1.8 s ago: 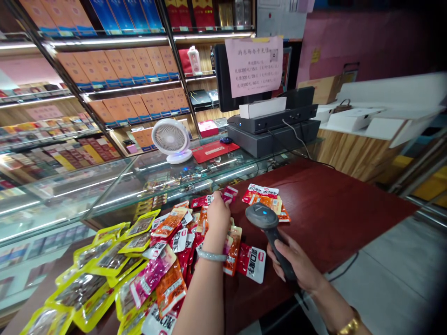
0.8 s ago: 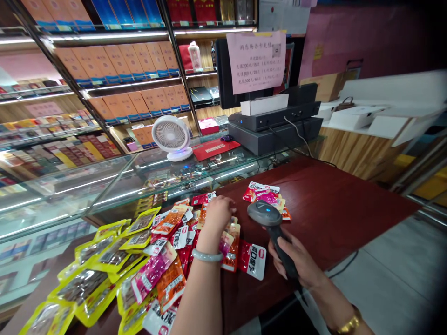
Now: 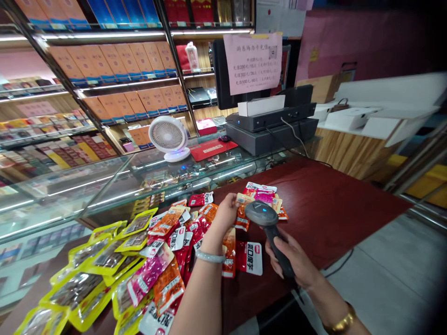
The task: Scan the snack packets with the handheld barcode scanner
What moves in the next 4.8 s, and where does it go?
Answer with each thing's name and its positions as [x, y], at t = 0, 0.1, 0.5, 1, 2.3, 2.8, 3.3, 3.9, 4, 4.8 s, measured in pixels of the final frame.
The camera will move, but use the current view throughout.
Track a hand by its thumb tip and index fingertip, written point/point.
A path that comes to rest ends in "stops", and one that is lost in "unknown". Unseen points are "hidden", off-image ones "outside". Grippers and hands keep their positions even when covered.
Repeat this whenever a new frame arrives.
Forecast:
orange snack packet: [242, 211] [244, 213] [240, 213] [284, 219] stops
red and white snack packet: [249, 258] [249, 258] [249, 258] [249, 258] [233, 197] [270, 200] [270, 200] [270, 200] [270, 200] hidden
orange snack packet: [208, 217] [208, 217] [208, 217] [208, 217] hidden [221, 217] [228, 215] [232, 206] [232, 205] [268, 206]
orange snack packet: [228, 252] [228, 252] [228, 252] [228, 252] [228, 252] [228, 252] [228, 252] [228, 252] [228, 252] [238, 232]
left hand: [239, 204]/[241, 199] [242, 206]/[244, 199] [232, 205]/[232, 205] [249, 217]/[247, 211] [228, 190]/[224, 195] [223, 206]/[214, 200] [226, 211]/[215, 206] [229, 201]/[220, 199] [231, 199]/[224, 197] [235, 212]/[232, 215]

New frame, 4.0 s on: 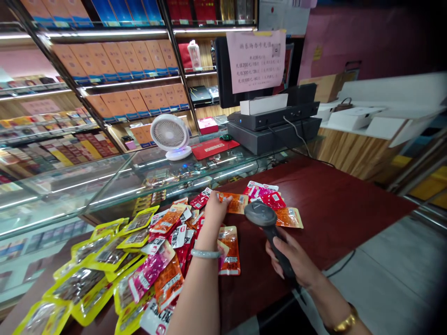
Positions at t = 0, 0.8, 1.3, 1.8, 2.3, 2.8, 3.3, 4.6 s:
handheld barcode scanner: [267, 225] [268, 226] [266, 228] [264, 231] [266, 229] [263, 230] [263, 231] [253, 221]
orange snack packet: [233, 203] [271, 204] [271, 204] [271, 204] [271, 204] [271, 204] [271, 204] hidden
orange snack packet: [228, 250] [239, 231] [239, 204] [249, 202] [274, 196] [274, 196] [274, 196] hidden
red and white snack packet: hidden hidden [232, 222] [232, 222] [231, 223] [229, 200] hidden [286, 214]
red and white snack packet: [201, 198] [201, 198] [201, 198] [201, 198] [201, 198] [201, 198] [201, 198] [226, 202]
left hand: [232, 198]/[225, 195] [236, 211]/[234, 214] [229, 192]/[228, 199] [237, 191]/[238, 196] [234, 213]/[229, 206] [229, 194]/[222, 194] unknown
right hand: [272, 237]/[264, 231] [273, 237]/[265, 231] [272, 240]/[263, 230] [270, 242]/[260, 233] [272, 242]/[265, 235] [270, 243]/[262, 235] [269, 243]/[261, 234] [256, 227]/[252, 228]

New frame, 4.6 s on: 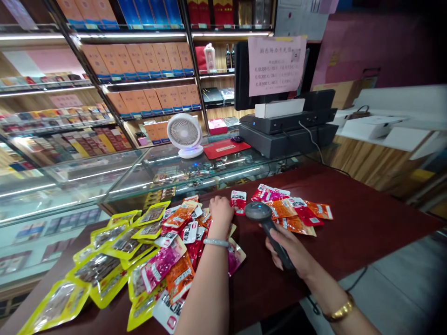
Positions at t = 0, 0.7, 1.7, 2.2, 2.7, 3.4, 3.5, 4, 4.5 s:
red and white snack packet: [238, 202] [243, 192] [301, 216] stops
orange snack packet: [205, 219] [205, 219] [220, 227] [228, 232] [237, 208] [252, 210] [252, 231] stops
red and white snack packet: hidden hidden [226, 237] [226, 237] [226, 237] [226, 237] [226, 237] [225, 240] [237, 219]
left hand: [236, 206]/[228, 204] [238, 199]/[234, 199] [221, 217]/[220, 214] [222, 215]/[219, 213] [229, 198]/[225, 201] [252, 201]/[252, 198] [247, 206]/[247, 200] [223, 225]/[224, 223] [227, 197]/[225, 203]
right hand: [270, 230]/[264, 231] [269, 234]/[264, 230] [272, 237]/[267, 235] [272, 237]/[268, 236] [272, 236]/[267, 233] [273, 237]/[267, 235] [273, 236]/[268, 236] [273, 237]/[268, 236] [272, 240]/[265, 236]

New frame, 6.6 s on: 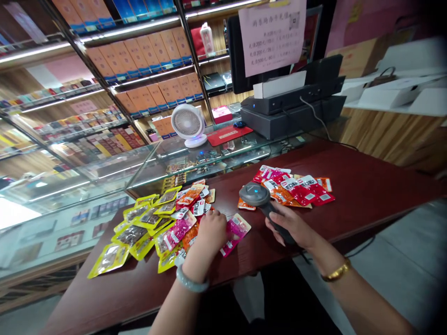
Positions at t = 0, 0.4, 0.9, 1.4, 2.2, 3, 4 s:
handheld barcode scanner: [263, 205] [269, 223] [272, 216] [271, 209] [228, 209] [256, 201] [239, 211]
magenta snack packet: [235, 234] [237, 216] [245, 204] [265, 184] stops
orange snack packet: [191, 195] [191, 195] [191, 195] [191, 195] [191, 193] [230, 196] [250, 197]
left hand: [234, 233]/[224, 224] [239, 216]/[231, 210] [247, 206]/[242, 197] [262, 197]/[262, 193] [193, 199]/[185, 193] [230, 201]/[223, 195] [192, 205]/[180, 206]
right hand: [269, 214]/[264, 213] [276, 234]/[269, 229] [279, 227]/[273, 225] [276, 220]/[270, 218] [232, 216]/[229, 216] [261, 209]/[260, 215] [243, 219]/[238, 216]

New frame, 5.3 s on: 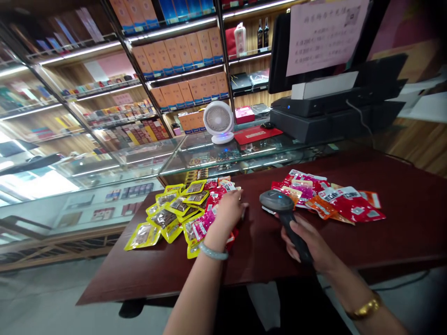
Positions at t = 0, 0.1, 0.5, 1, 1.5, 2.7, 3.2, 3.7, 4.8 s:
handheld barcode scanner: [283, 212] [279, 213] [268, 218] [270, 218] [269, 219] [280, 224] [288, 217] [294, 215] [287, 216]
magenta snack packet: [206, 222] [206, 222] [206, 222] [206, 222] [206, 222] [252, 204] [274, 189] [293, 187] [293, 187]
red and white snack packet: [270, 209] [270, 209] [270, 209] [270, 209] [270, 209] [270, 209] hidden hidden [260, 184]
left hand: [245, 204]/[244, 192] [229, 205]/[224, 195] [219, 204]/[211, 197] [211, 197]/[210, 197] [214, 201]/[210, 205] [246, 208]/[239, 202] [271, 213]/[267, 202] unknown
right hand: [289, 221]/[281, 220] [285, 222]/[276, 221] [275, 227]/[271, 229] [276, 228]/[271, 230] [276, 229]/[272, 229] [287, 236]/[278, 225] [296, 228]/[287, 227] [301, 227]/[287, 220] [294, 225]/[284, 224]

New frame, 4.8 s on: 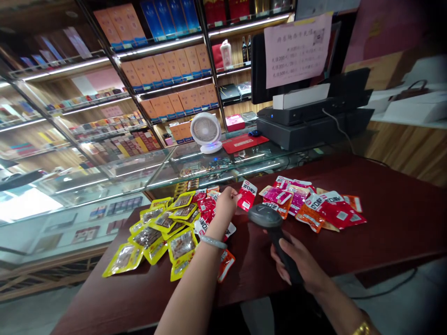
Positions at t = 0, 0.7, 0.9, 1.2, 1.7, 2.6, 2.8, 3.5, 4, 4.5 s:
handheld barcode scanner: [272, 228] [272, 228] [267, 232] [258, 238] [258, 226] [266, 209] [278, 208] [283, 236] [283, 234] [285, 244]
red and white snack packet: [246, 195] [258, 189] [258, 189] [258, 189] [258, 189] hidden hidden hidden hidden hidden
red and white snack packet: hidden hidden [212, 211] [215, 216] [212, 209] [241, 197] [260, 189] [270, 203] stops
red and white snack packet: hidden [218, 231] [218, 231] [218, 231] [218, 231] [218, 231] [218, 231] [248, 219] [250, 206] hidden
left hand: [239, 195]/[238, 195] [228, 209]/[225, 205] [215, 215]/[204, 210] [218, 220]/[208, 217] [219, 211]/[216, 204] [239, 193]/[240, 197] [260, 190]/[262, 189] [239, 218]/[233, 208] [243, 205]/[232, 199] [235, 220]/[235, 212]
right hand: [278, 238]/[270, 236] [278, 241]/[269, 235] [274, 245]/[268, 243] [264, 251]/[261, 238] [263, 239]/[258, 233] [270, 216]/[265, 219] [282, 214]/[276, 217] [293, 248]/[282, 244] [292, 245]/[281, 240] [296, 262]/[289, 260]

